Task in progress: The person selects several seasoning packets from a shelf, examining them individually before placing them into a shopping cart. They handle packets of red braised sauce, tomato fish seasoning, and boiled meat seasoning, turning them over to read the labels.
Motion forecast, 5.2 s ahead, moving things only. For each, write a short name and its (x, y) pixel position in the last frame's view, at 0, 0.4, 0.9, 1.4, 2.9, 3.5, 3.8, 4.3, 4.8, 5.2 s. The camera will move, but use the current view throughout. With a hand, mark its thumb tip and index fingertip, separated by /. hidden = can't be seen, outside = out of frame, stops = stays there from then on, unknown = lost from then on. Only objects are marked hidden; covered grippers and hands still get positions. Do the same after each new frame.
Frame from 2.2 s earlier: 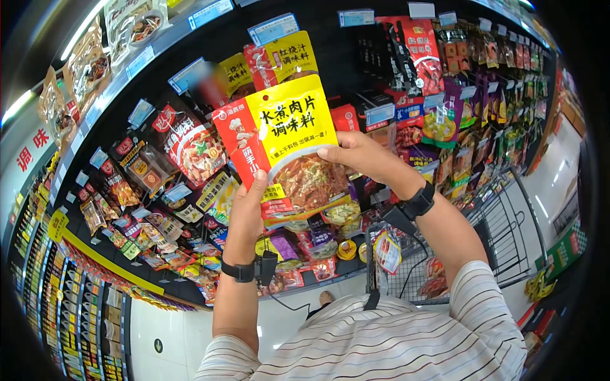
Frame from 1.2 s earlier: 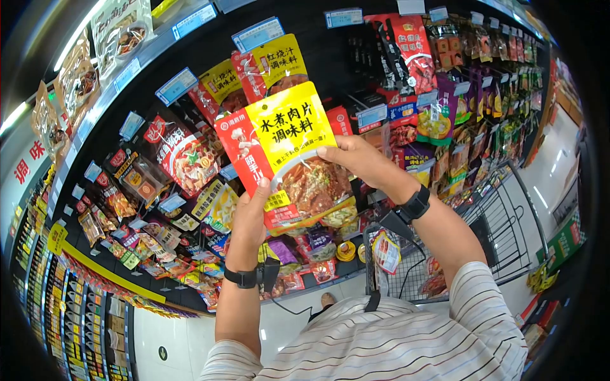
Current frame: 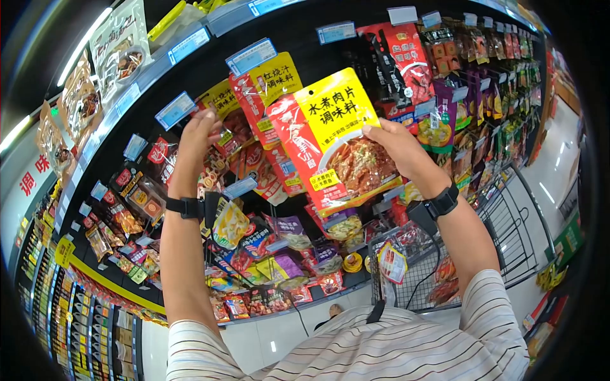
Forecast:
yellow and red boiled meat seasoning packet: (335, 142) (301, 151) (334, 184) (399, 212) (377, 214) (373, 226) (357, 234) (347, 247) stops
yellow and red braised sauce packet: (265, 91) (265, 91) (265, 91) (265, 91) (265, 91) (239, 110) (238, 115) (242, 113) (247, 113) (241, 114)
left hand: (208, 112)/(213, 111) (190, 131)/(195, 128) (208, 152)/(213, 146) (244, 189)/(254, 184) (237, 104)/(233, 99) (250, 109)/(249, 99) (251, 111)/(251, 97) (254, 109)/(260, 104) (259, 113)/(262, 107) (252, 107)/(257, 106)
right hand: (366, 128)/(354, 128) (326, 136)/(317, 137) (364, 170)/(357, 168) (426, 204)/(419, 203) (402, 209)/(395, 208) (398, 221)/(393, 219) (381, 231)/(378, 228) (367, 250)/(366, 245) (369, 246)/(367, 243) (370, 246)/(367, 242)

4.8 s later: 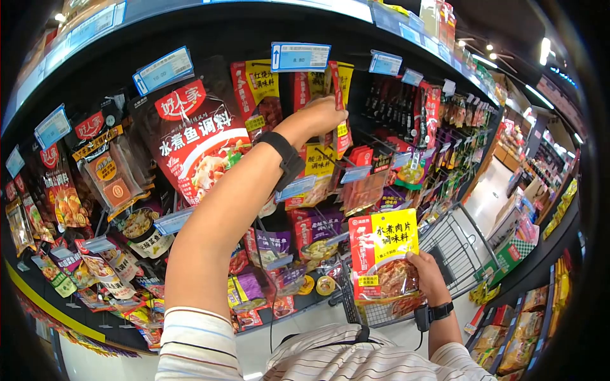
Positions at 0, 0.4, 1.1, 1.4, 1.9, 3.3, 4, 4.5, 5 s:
yellow and red boiled meat seasoning packet: (384, 255) (385, 257) (400, 246) (404, 243) (411, 242) (418, 245) (422, 249) stops
yellow and red braised sauce packet: hidden hidden hidden hidden (449, 126) (382, 111) (372, 109) (374, 108) (420, 123)
yellow and red braised sauce packet: (340, 108) (334, 106) (324, 107) (335, 112) (360, 120) (307, 108) (302, 108) (305, 105) (326, 112)
left hand: (347, 113)/(335, 107) (339, 103)/(329, 104) (337, 96)/(329, 103) (357, 97)/(351, 104) (390, 102)/(388, 103) (331, 83)/(329, 89) (324, 81)/(318, 82) (332, 80)/(326, 79) (357, 85)/(356, 85)
right hand: (410, 254)/(402, 253) (410, 254)/(402, 253) (422, 244)/(415, 244) (424, 240)/(416, 240) (430, 238)/(422, 238) (436, 242)/(428, 241) (439, 246)/(432, 245) stops

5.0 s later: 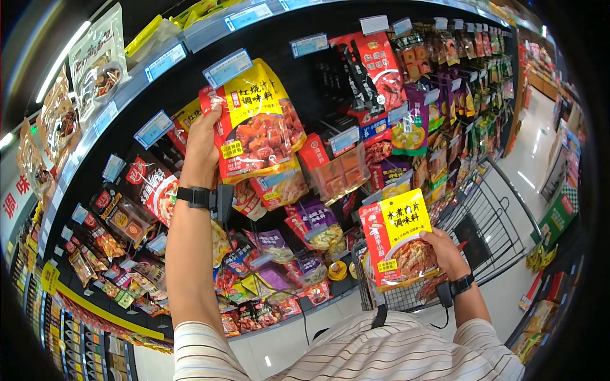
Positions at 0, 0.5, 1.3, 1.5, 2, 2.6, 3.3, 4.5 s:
yellow and red boiled meat seasoning packet: (400, 239) (401, 239) (441, 218) (452, 220) (444, 226) (408, 212) (313, 143) (259, 124)
yellow and red braised sauce packet: (262, 118) (263, 121) (370, 246) (375, 250) (384, 270) (395, 279) (407, 289) (407, 289)
yellow and red braised sauce packet: (249, 123) (244, 126) (369, 244) (375, 248) (382, 269) hidden hidden hidden
left hand: (219, 107)/(226, 103) (210, 112)/(220, 106) (356, 229)/(358, 226) (365, 240)/(367, 239) (377, 271)/(377, 270) (373, 272)/(374, 277) (218, 103)/(225, 100) (204, 98)/(204, 91)
right hand: (422, 234)/(416, 233) (425, 233)/(417, 231) (464, 218)/(457, 216) (474, 223)/(468, 220) (466, 227)/(461, 227) (435, 211)/(427, 211) (344, 133)/(334, 134) (276, 107)/(270, 111)

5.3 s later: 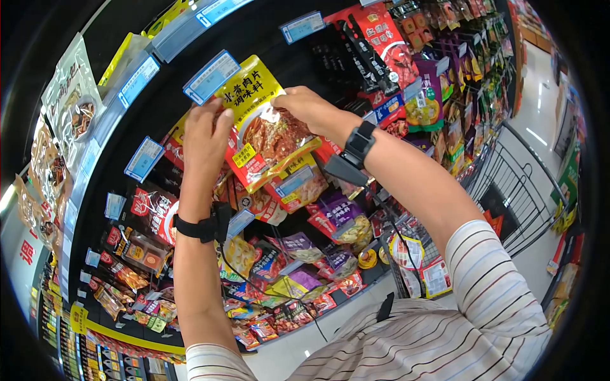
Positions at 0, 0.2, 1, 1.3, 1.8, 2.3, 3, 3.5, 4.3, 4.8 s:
yellow and red boiled meat seasoning packet: (262, 124) (254, 114) (249, 118) stops
yellow and red braised sauce packet: (437, 277) (437, 277) (437, 277) (437, 277) (437, 277) (447, 266) (449, 258) (434, 229) (328, 233) (319, 242)
left hand: (229, 115)/(222, 105) (264, 123)/(254, 109) (294, 144)/(289, 134) (359, 244)/(366, 228) (369, 282)/(368, 277) (369, 282)/(367, 279) (369, 277)/(369, 279) (383, 273)/(379, 258) (301, 236)/(316, 229) (298, 243)/(313, 234)
right hand: (271, 101)/(267, 107) (267, 100)/(266, 104) (416, 151)/(403, 157) (449, 214)/(446, 217) (469, 267)/(472, 265) (465, 275)/(464, 271) (452, 267)/(452, 267) (437, 235)/(436, 236) (370, 227)/(364, 224) (361, 231)/(354, 232)

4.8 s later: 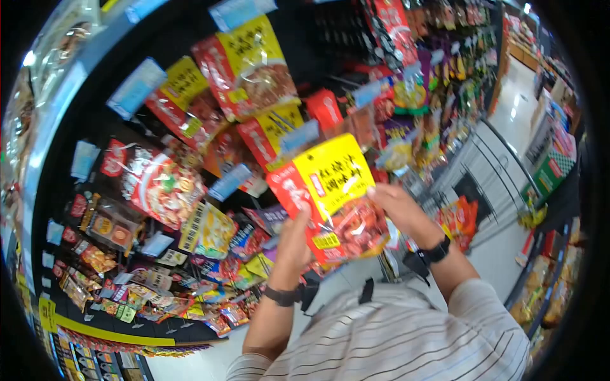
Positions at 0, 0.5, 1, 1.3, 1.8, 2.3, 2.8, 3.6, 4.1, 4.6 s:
yellow and red braised sauce packet: (329, 200) (340, 198) (302, 118) (266, 111) (221, 130) (203, 130) (196, 127) (192, 110) stops
blue hinged price tag holder: (136, 88) (136, 88) (136, 88) (136, 89) (131, 80) (123, 73) (121, 75) (125, 84) (136, 89) (136, 89)
left hand: (303, 203)/(314, 196) (311, 201)/(324, 194) (151, 149)/(177, 129) (121, 119)/(143, 106) (95, 110)/(125, 100) (92, 108)/(119, 96) (95, 108)/(121, 98) (102, 116)/(123, 103) (122, 138)/(134, 126) (328, 224)/(329, 229)
right hand: (370, 191)/(359, 194) (375, 181)/(359, 186) (346, 88)/(327, 99) (293, 77)/(278, 90) (236, 91)/(228, 105) (213, 95)/(205, 110) (204, 89)/(201, 103) (203, 91)/(214, 91) (245, 96)/(247, 89) (431, 151)/(421, 157)

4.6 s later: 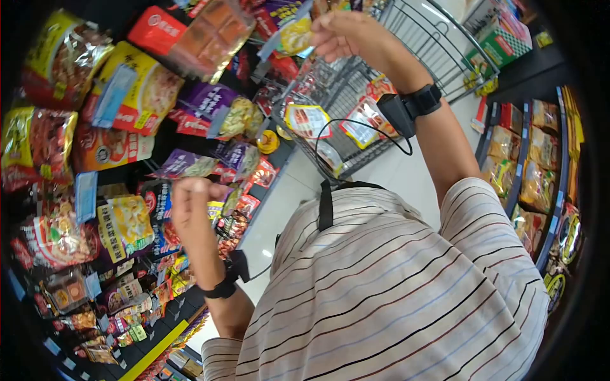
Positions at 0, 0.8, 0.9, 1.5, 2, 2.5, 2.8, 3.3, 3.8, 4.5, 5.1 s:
yellow and red braised sauce packet: (365, 124) (365, 115) (365, 117) (365, 121) (359, 111) (308, 87) (214, 129) (164, 188) (160, 204) (84, 139) (29, 171)
left hand: (199, 182)/(206, 184) (279, 177)/(284, 181) (282, 177)/(286, 183) (294, 182)/(298, 188) (297, 179)/(301, 183) (311, 126)/(288, 98) (193, 154)/(199, 139) (153, 207)/(160, 182) (145, 223)/(152, 196) (40, 262)/(54, 203) unknown
right hand: (326, 18)/(314, 31) (378, 107)/(380, 111) (380, 110)/(384, 112) (385, 110)/(388, 112) (365, 107)/(364, 113) (318, 83)/(313, 91) (271, 62)/(261, 67) (222, 188)/(215, 169) (217, 187)/(216, 184) (166, 88)/(160, 96) (57, 123)/(72, 128)

